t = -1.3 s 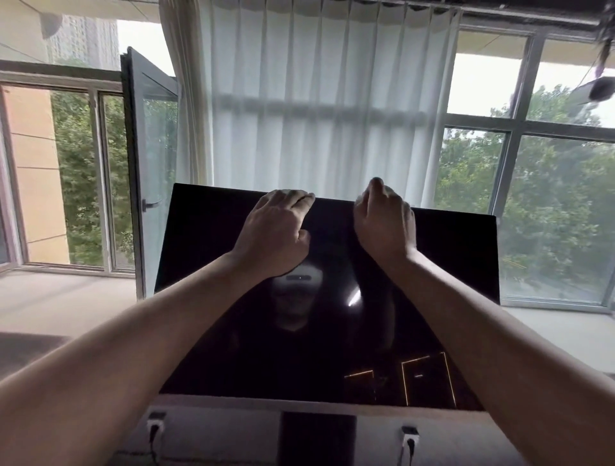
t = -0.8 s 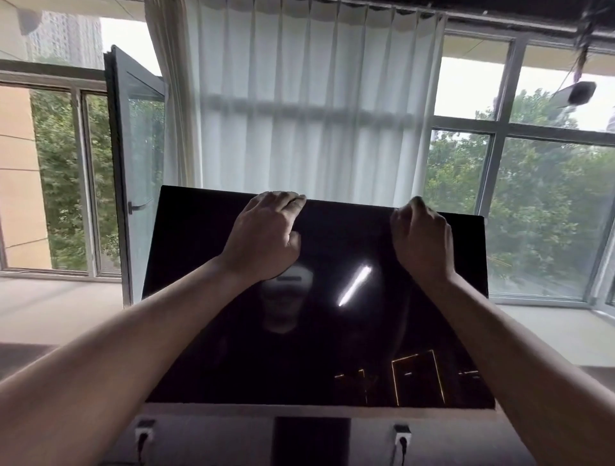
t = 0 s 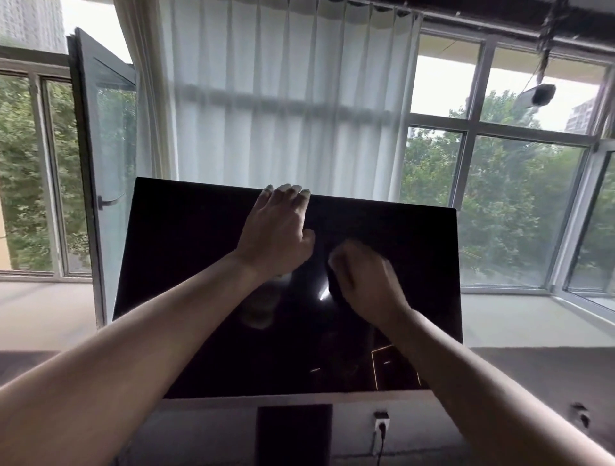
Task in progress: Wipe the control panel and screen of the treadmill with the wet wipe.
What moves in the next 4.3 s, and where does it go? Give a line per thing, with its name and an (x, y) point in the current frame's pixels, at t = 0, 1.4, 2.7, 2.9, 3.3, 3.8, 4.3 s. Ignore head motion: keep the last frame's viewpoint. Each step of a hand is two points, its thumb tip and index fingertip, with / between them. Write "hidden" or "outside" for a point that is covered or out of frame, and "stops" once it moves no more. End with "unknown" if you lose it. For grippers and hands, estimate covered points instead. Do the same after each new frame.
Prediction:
left hand: (303, 230)/(303, 192) (344, 400)/(311, 385) (338, 396)/(316, 397) (339, 396)/(315, 395) (339, 399)/(319, 398) (366, 395)/(339, 392) (375, 385)/(347, 386)
right hand: (336, 259)/(339, 262) (371, 329)/(373, 324) (356, 367)/(360, 371) (384, 358)/(388, 357) (388, 379)/(387, 376) (415, 345)/(417, 346) (425, 310)/(423, 311)

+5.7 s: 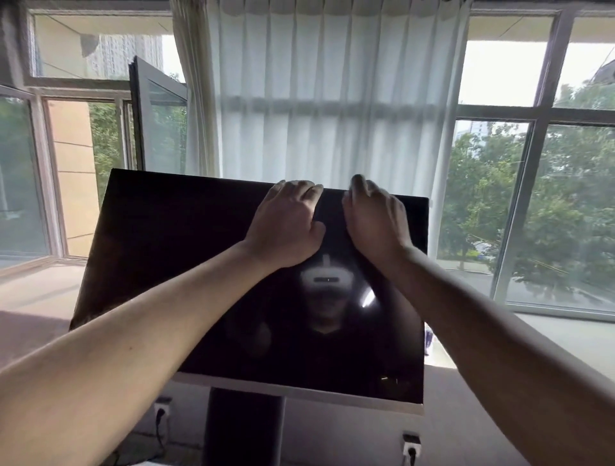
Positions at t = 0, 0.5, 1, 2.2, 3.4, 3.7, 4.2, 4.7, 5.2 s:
white wet wipe: (348, 193) (396, 198) hidden hidden (378, 360) hidden hidden hidden hidden
left hand: (315, 222)/(315, 185) (315, 224)/(316, 186) (315, 225)/(316, 188) (324, 413)/(304, 377) (322, 413)/(298, 381) (323, 409)/(298, 378) (322, 410)/(296, 381) (320, 408)/(295, 376) (338, 402)/(307, 365)
right hand: (350, 195)/(357, 198) (403, 194)/(406, 201) (397, 251)/(402, 257) (405, 225)/(412, 231) (388, 366)/(384, 362) (366, 307)/(365, 308) (378, 328)/(378, 335) (404, 350)/(407, 355) (419, 290)/(420, 297)

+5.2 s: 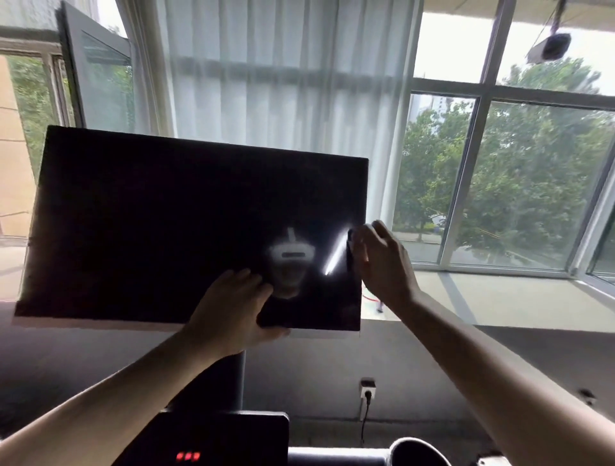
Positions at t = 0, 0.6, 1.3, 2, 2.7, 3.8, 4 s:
white wet wipe: hidden hidden hidden (257, 147) (151, 138) (41, 147) (38, 178)
left hand: (288, 334)/(261, 307) (307, 184)/(278, 148) (296, 185)/(281, 139) (230, 168)/(215, 134) (130, 173)/(114, 134) (43, 220)/(55, 202) (48, 228)/(53, 208)
right hand: (357, 237)/(358, 245) (359, 189)/(364, 196) (354, 154)/(355, 159) (262, 145)/(265, 157) (154, 132)/(167, 151) (58, 148)/(58, 150) (56, 179)/(58, 183)

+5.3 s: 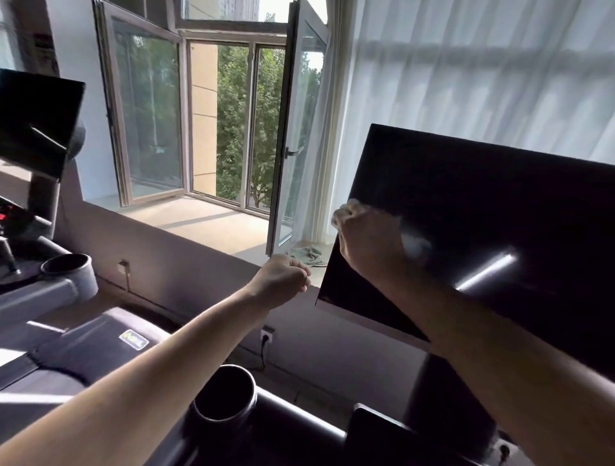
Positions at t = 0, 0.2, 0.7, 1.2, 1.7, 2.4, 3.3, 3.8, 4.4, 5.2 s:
white wet wipe: (335, 220) (310, 293) (307, 305) (333, 318) (345, 317) (448, 360) outside outside outside outside
left hand: (303, 281)/(311, 285) (294, 291)/(305, 294) (300, 293)/(313, 293) (305, 295)/(318, 300) (329, 311)/(338, 314) (398, 334)/(405, 353) (498, 364)/(506, 390) (550, 387)/(572, 427) outside/(614, 391) (612, 443)/(607, 391)
right hand: (351, 228)/(344, 227) (330, 311)/(323, 304) (322, 321)/(315, 310) (343, 328)/(340, 317) (358, 328)/(356, 319) (463, 364)/(462, 364) outside outside outside outside

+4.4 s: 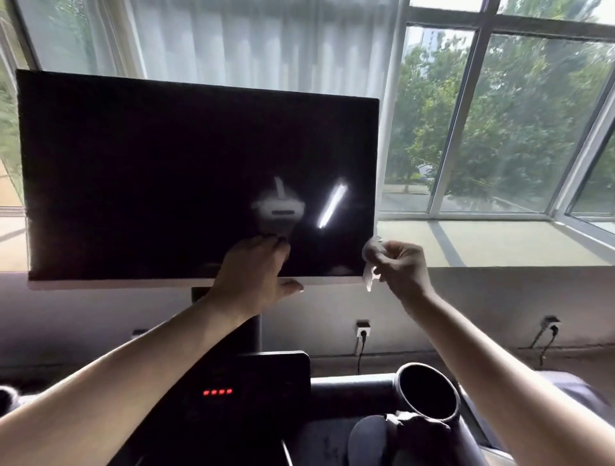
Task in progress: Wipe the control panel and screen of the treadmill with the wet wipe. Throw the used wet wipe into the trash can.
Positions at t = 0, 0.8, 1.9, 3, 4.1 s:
white wet wipe: (371, 261) (373, 165) (297, 290) hidden hidden
left hand: (305, 286)/(284, 262) (294, 297)/(283, 263) (298, 356)/(270, 314) unknown
right hand: (366, 246)/(376, 268) (374, 147)/(372, 167) (297, 267)/(294, 279) unknown

